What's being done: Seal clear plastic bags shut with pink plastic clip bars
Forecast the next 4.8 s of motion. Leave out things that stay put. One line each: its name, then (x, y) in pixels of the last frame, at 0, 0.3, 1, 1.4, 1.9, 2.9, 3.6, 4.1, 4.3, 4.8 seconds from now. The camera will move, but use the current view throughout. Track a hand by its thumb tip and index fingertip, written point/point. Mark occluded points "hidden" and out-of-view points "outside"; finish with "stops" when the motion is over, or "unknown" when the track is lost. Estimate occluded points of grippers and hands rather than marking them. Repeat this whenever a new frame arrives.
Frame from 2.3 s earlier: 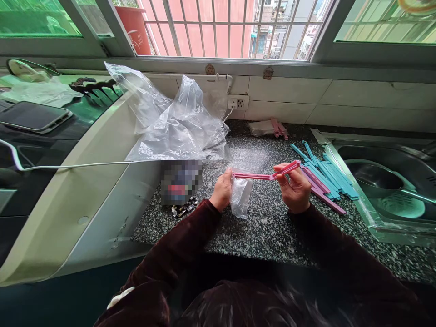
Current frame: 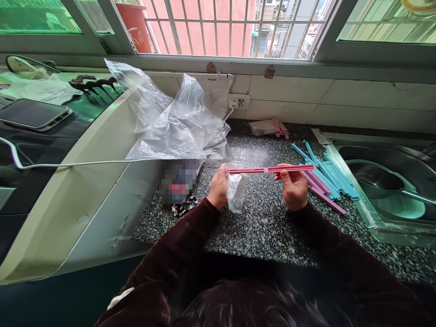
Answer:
pink plastic clip bar: (268, 170) (268, 170) (270, 176) (271, 176) (283, 169) (273, 178) (267, 180) (263, 176) (263, 177) (266, 180)
small folded clear plastic bag: (236, 193) (236, 193) (237, 194) (238, 192) (250, 192) (250, 196) (247, 192) stops
left hand: (224, 162)/(230, 170) (224, 162)/(230, 170) (227, 163)/(231, 172) (231, 162)/(237, 169) (249, 180)/(251, 179) (251, 179)/(254, 177) (247, 175)/(246, 178) (244, 171)/(243, 173) (245, 172)/(245, 174) (247, 175)/(248, 178)
right hand: (282, 170)/(278, 166) (282, 170)/(279, 167) (266, 178)/(267, 176) (268, 177)/(269, 176) (278, 170)/(280, 168) (269, 179)/(269, 177) (264, 181)/(264, 180) (276, 179)/(276, 174) (276, 179)/(275, 175) (273, 180)/(273, 178)

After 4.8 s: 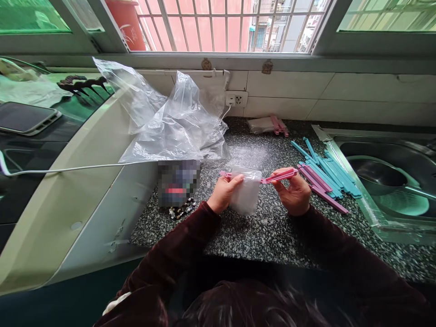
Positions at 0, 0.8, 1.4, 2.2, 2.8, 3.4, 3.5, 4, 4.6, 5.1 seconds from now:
pink plastic clip bar: (264, 180) (265, 181) (260, 180) (258, 180) (255, 181) (253, 183) stops
small folded clear plastic bag: (245, 191) (248, 195) (247, 197) (247, 197) (248, 199) stops
left hand: (245, 175)/(246, 178) (251, 180)/(252, 183) (252, 181)/(252, 185) (247, 173)/(253, 184) (250, 189)/(255, 186) (254, 182)/(251, 186) (254, 182)/(250, 186) (253, 180)/(247, 186) (252, 181)/(244, 188) (250, 179)/(243, 183)
right hand: (272, 181)/(272, 178) (265, 184)/(263, 180) (261, 185)/(258, 181) (260, 186)/(257, 182) (258, 186)/(254, 182) (256, 187)/(252, 184) (255, 187)/(252, 184) (254, 189)/(251, 185) (254, 188)/(254, 191) (254, 187)/(257, 192)

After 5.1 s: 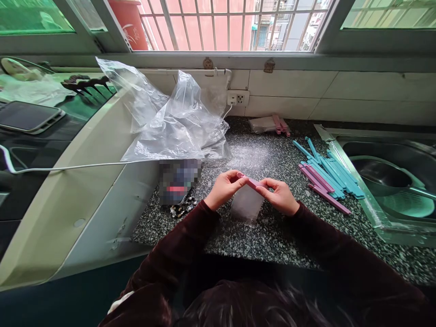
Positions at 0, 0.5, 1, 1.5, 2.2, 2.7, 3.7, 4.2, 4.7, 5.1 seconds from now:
pink plastic clip bar: (252, 183) (251, 184) (251, 185) (260, 177) (263, 170) (253, 184) (249, 173) (251, 173) (269, 141) (279, 123)
small folded clear plastic bag: (247, 201) (246, 201) (244, 202) (251, 194) (254, 188) (249, 200) (247, 184) (249, 186) (261, 154) (269, 129)
left hand: (251, 179)/(244, 182) (250, 179)/(243, 183) (248, 178)/(243, 184) (256, 187)/(249, 194) (254, 183)/(243, 193) (256, 186)/(251, 184) (243, 171)/(240, 172) (247, 177)/(244, 178) (257, 159)/(256, 155) (269, 147)/(267, 133)
right hand: (255, 186)/(258, 191) (254, 187)/(257, 191) (254, 187)/(256, 192) (261, 179)/(263, 184) (267, 175)/(267, 178) (257, 189)/(258, 191) (260, 180)/(263, 176) (263, 178)/(262, 175) (275, 151)/(276, 151) (282, 130)/(283, 131)

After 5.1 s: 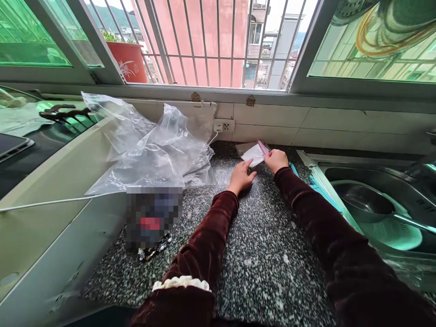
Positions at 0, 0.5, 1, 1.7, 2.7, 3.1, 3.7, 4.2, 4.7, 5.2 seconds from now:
large clear plastic bag: (121, 123) (121, 123) (121, 123) (127, 139) (240, 213) (268, 235) (252, 272) (247, 255) (243, 248) (236, 249)
left hand: (254, 173)/(252, 159) (252, 164)/(247, 151) (240, 183)/(237, 172) (125, 178)/(132, 166) (209, 251)/(216, 243) (218, 261)/(223, 255) (200, 300)/(205, 284) (221, 238)/(221, 219) (217, 235)/(216, 214) (290, 325)/(280, 276)
right hand: (266, 156)/(268, 156) (262, 151)/(268, 152) (235, 146)/(238, 147) (137, 146)/(139, 148) (293, 237)/(284, 241) (330, 268)/(319, 265) (333, 285)/(323, 276) (275, 212)/(283, 215) (283, 212)/(282, 215) (273, 209)/(273, 208)

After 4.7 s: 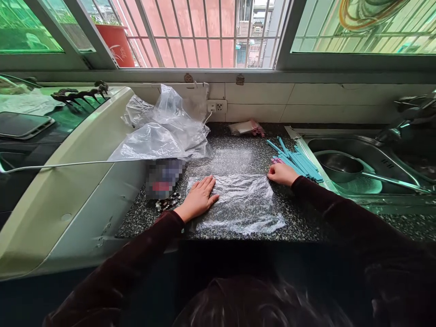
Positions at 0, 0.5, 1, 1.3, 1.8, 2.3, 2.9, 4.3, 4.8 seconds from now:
large clear plastic bag: (238, 203) (232, 203) (237, 206) (235, 198) (215, 193) (204, 191) (214, 195) (228, 197) (230, 195)
left hand: (217, 195)/(215, 180) (272, 241)/(265, 214) (271, 240)/(268, 242) (249, 224)/(253, 227) (197, 212)/(200, 212) (175, 205)/(176, 208) (199, 209)/(194, 197) (216, 229)/(216, 216) (230, 220)/(227, 206)
right hand: (270, 175)/(270, 178) (262, 173)/(262, 173) (280, 181)/(281, 185) (274, 172)/(277, 175) (242, 153)/(236, 154) (231, 184)/(232, 181) (248, 185)/(250, 187) (261, 200)/(264, 203) (261, 197)/(263, 198)

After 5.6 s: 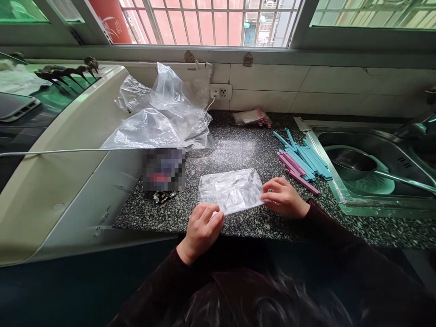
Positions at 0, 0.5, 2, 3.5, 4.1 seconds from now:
left hand: (220, 215)/(224, 217) (228, 224)/(231, 225) (201, 209)/(203, 214) (217, 202)/(219, 187) (230, 208)/(229, 191)
right hand: (262, 201)/(261, 200) (266, 205)/(263, 207) (258, 201)/(257, 199) (250, 192)/(257, 196) (252, 192)/(255, 196)

